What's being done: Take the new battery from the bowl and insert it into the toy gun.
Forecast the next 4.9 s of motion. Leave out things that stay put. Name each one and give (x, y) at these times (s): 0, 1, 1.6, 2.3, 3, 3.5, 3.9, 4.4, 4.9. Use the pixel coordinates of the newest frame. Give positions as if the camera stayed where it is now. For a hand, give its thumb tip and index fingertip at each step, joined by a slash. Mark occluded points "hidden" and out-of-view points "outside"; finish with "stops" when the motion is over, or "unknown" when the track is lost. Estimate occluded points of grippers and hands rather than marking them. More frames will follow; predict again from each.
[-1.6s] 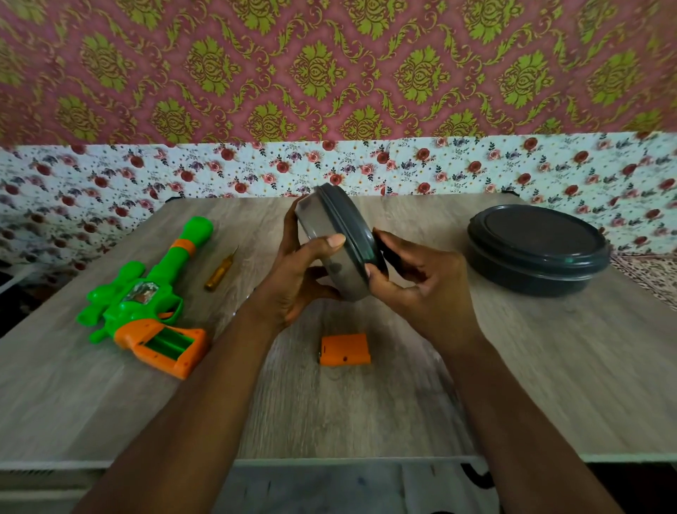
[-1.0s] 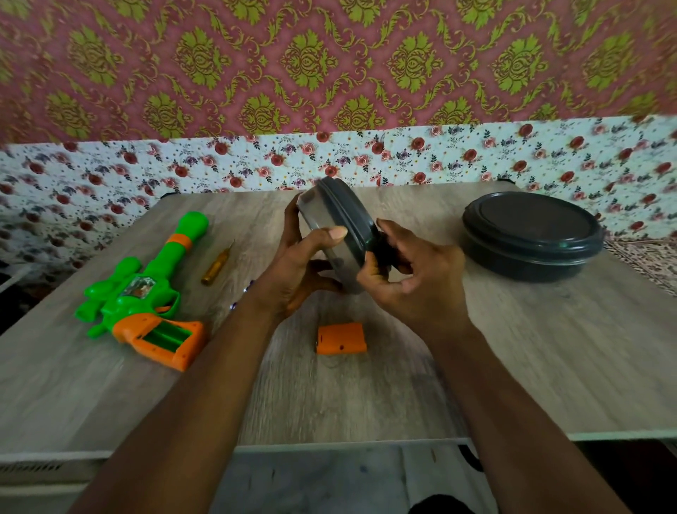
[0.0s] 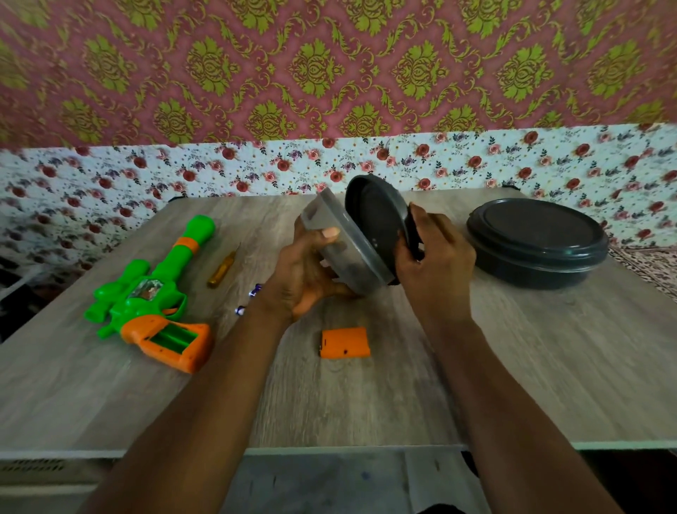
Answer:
small clear plastic bowl: (345, 246) (379, 265) stops
small dark grey lid: (379, 220) (406, 212) (251, 224) (259, 238) (297, 233) (297, 233) (297, 233) (297, 233) (307, 229)
bunch of blue batteries: (251, 298) (251, 298) (251, 298) (269, 291) (295, 279) (368, 206) (399, 251) (394, 262) (394, 262)
left hand: (344, 231)/(336, 218) (342, 241)/(331, 238) (277, 299)/(267, 259) (279, 302)/(282, 286) (298, 279)/(282, 275) (367, 209)/(352, 221) (396, 257)/(383, 260) (353, 223)/(350, 225) (308, 257)/(301, 244)
right hand: (401, 235)/(415, 205) (436, 227)/(428, 208) (298, 223)/(284, 207) (286, 248)/(282, 226) (413, 258)/(415, 253) (403, 248)/(409, 254) (418, 260)/(413, 261) (416, 255)/(416, 256) (417, 254)/(419, 252)

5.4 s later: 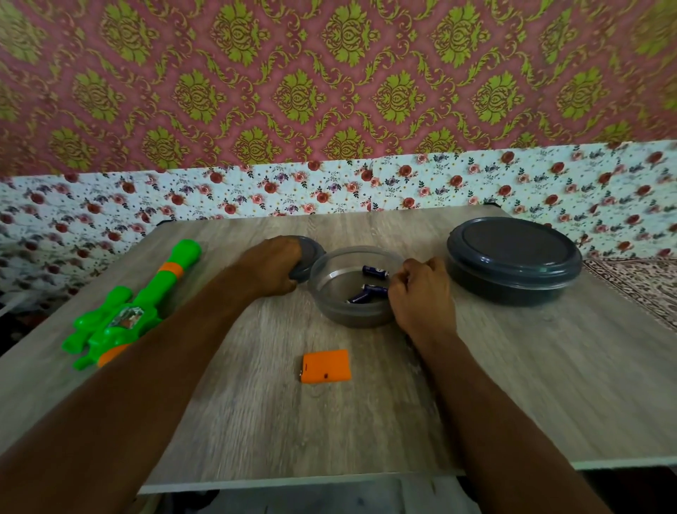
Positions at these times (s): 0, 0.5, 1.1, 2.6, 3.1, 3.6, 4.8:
small clear plastic bowl: (355, 287) (355, 287) (355, 287) (363, 301) (365, 304) (365, 298) (371, 295)
small dark grey lid: (300, 256) (313, 235) (354, 246) (367, 263) (364, 267) (352, 263) (358, 259)
left hand: (294, 283)/(292, 260) (307, 262)/(305, 235) (337, 282)/(341, 256) (332, 266)/(337, 267) (333, 264)/(334, 267) (352, 265)/(339, 241) (348, 273)/(345, 253)
right hand: (396, 272)/(400, 270) (398, 272)/(401, 271) (405, 254)/(395, 278) (405, 258)/(410, 251) (404, 264)/(410, 252) (405, 254)/(411, 248) (400, 248)/(402, 256)

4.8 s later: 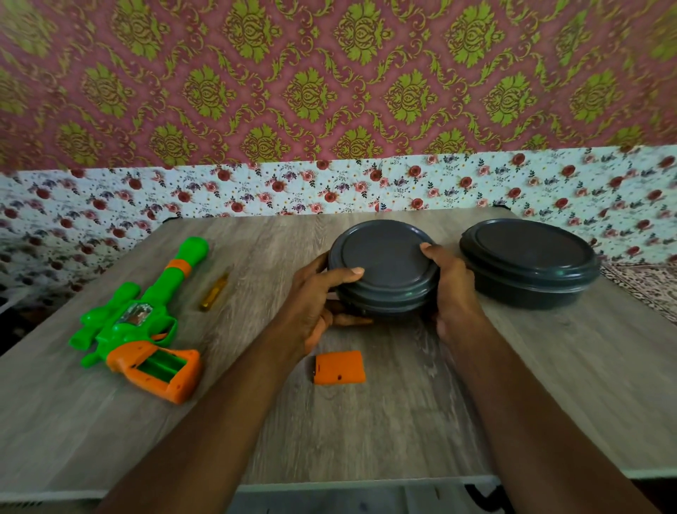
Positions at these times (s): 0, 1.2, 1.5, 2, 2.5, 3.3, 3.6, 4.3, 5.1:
small clear plastic bowl: (385, 296) (360, 273) (347, 245) stops
small dark grey lid: (383, 256) (358, 245) (346, 223) stops
large clear plastic bowl: (526, 282) (526, 282) (526, 282) (526, 282) (531, 277) (361, 275) (344, 275) (350, 281) (348, 280)
large dark grey lid: (530, 250) (530, 250) (530, 250) (530, 250) (533, 248) (373, 245) (355, 250) stops
left hand: (362, 273)/(358, 252) (356, 268)/(335, 254) (345, 244)/(321, 243) (338, 272)/(318, 260) (345, 295)/(337, 286) (340, 270)/(335, 248) (339, 275)/(333, 250) (342, 275)/(338, 259) (340, 283)/(343, 269)
right hand: (415, 248)/(415, 257) (386, 252)/(396, 268) (369, 239)/(377, 240) (377, 274)/(383, 255) (513, 297)/(508, 260) (371, 274)/(386, 243) (364, 279)/(375, 253) (371, 288)/(382, 260) (364, 296)/(376, 278)

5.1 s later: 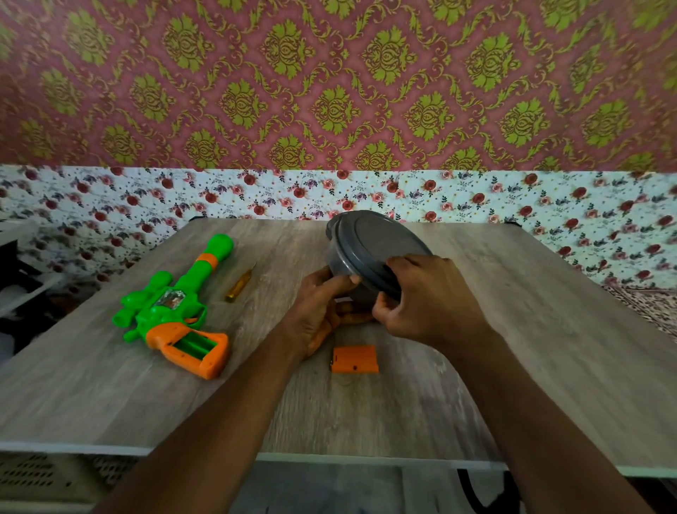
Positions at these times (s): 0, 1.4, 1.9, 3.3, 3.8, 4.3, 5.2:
large clear plastic bowl: (365, 280) (376, 277) (382, 278) (437, 239) (489, 253) (456, 247) (432, 261)
large dark grey lid: (381, 248) (410, 246) (448, 250) (461, 256) stops
black and copper battery: hidden (398, 272) (402, 272) hidden hidden (536, 310) (538, 307)
bunch of black and copper batteries: hidden (414, 282) (417, 283) (485, 277) hidden hidden hidden
left hand: (358, 281)/(361, 270) (353, 275)/(356, 266) (354, 271)/(342, 249) (462, 265)/(443, 180) (536, 279)/(519, 179) (515, 265)/(474, 178) (433, 238)/(425, 234)
right hand: (381, 293)/(392, 278) (428, 264)/(435, 240) (470, 263)/(470, 243) (467, 277)/(456, 272) unknown

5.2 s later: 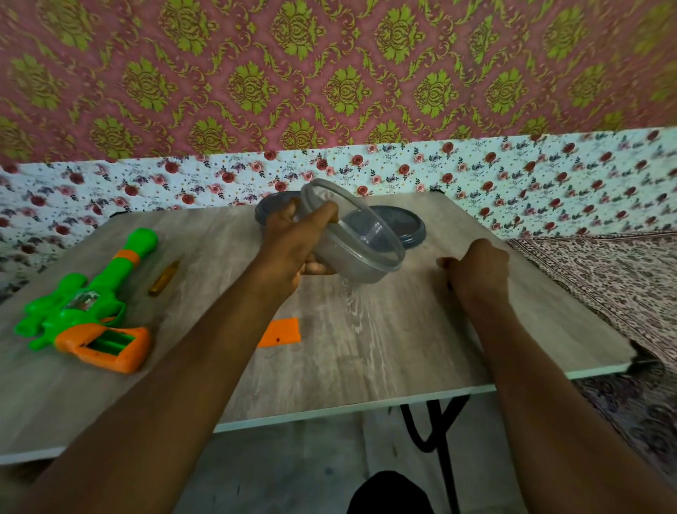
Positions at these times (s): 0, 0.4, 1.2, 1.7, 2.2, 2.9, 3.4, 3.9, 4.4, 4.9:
large clear plastic bowl: (353, 233) (356, 250) (397, 268) (410, 269) (432, 266) stops
black and copper battery: (442, 264) (444, 263) (471, 232) (428, 207) (333, 219) (180, 280) (166, 288) (158, 302) (142, 313) (137, 313)
bunch of black and copper batteries: hidden hidden (468, 269) (435, 251) (345, 256) (205, 322) (180, 338) (178, 340) (165, 360) (163, 362)
green and orange toy gun: (88, 304) (88, 304) (88, 304) (88, 304) (88, 304) (90, 300) (89, 300) (98, 301) (96, 298) (99, 295)
left hand: (336, 211)/(331, 208) (337, 233)/(334, 227) (373, 265)/(375, 264) (399, 277)/(386, 277) (299, 253)/(305, 248) (122, 317)/(85, 305) (115, 308)/(19, 300) (122, 301)/(45, 308) (120, 296)/(48, 304) (118, 290)/(53, 306)
right hand: (443, 259)/(466, 263) (446, 265)/(467, 263) (475, 242)/(479, 251) (430, 206)/(442, 231) (334, 221)/(330, 230) (187, 276)/(176, 268) (159, 287)/(161, 279) (162, 282)/(164, 286) (144, 296)/(155, 297) (144, 298)/(144, 298)

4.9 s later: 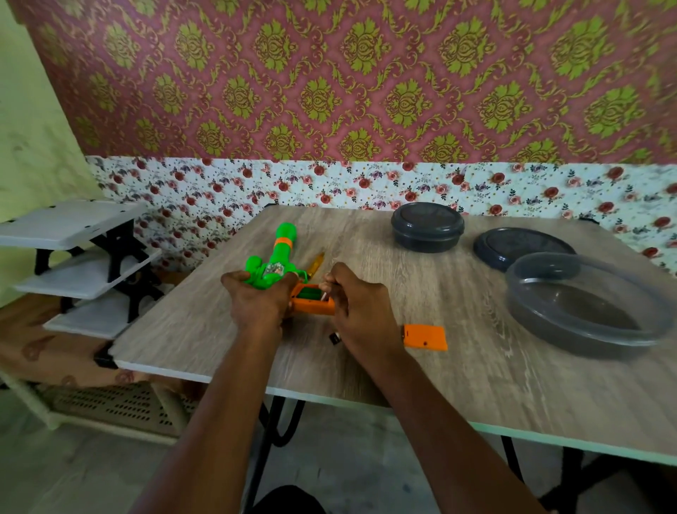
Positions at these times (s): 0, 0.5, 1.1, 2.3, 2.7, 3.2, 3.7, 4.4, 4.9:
black and copper battery: (326, 293) (316, 289) (383, 281) (326, 283) (328, 297) (327, 305) (321, 306) stops
bunch of black and copper batteries: (335, 338) (335, 335) (373, 295) (348, 268) (352, 290) (355, 300) (353, 298) hidden hidden
left hand: (297, 271)/(251, 274) (291, 270)/(239, 285) (300, 271)/(247, 288) (292, 274)/(272, 278) (294, 275)/(279, 279) (298, 281)/(280, 280) (297, 280)/(281, 278) (295, 282)/(282, 282) (295, 282)/(283, 285)
right hand: (330, 281)/(327, 281) (319, 283)/(315, 291) (388, 277)/(373, 272) (328, 262)/(325, 267) (331, 286)/(328, 286) (328, 299)/(330, 296) (327, 298)/(330, 297) (322, 300)/(350, 302) (332, 274)/(355, 276)

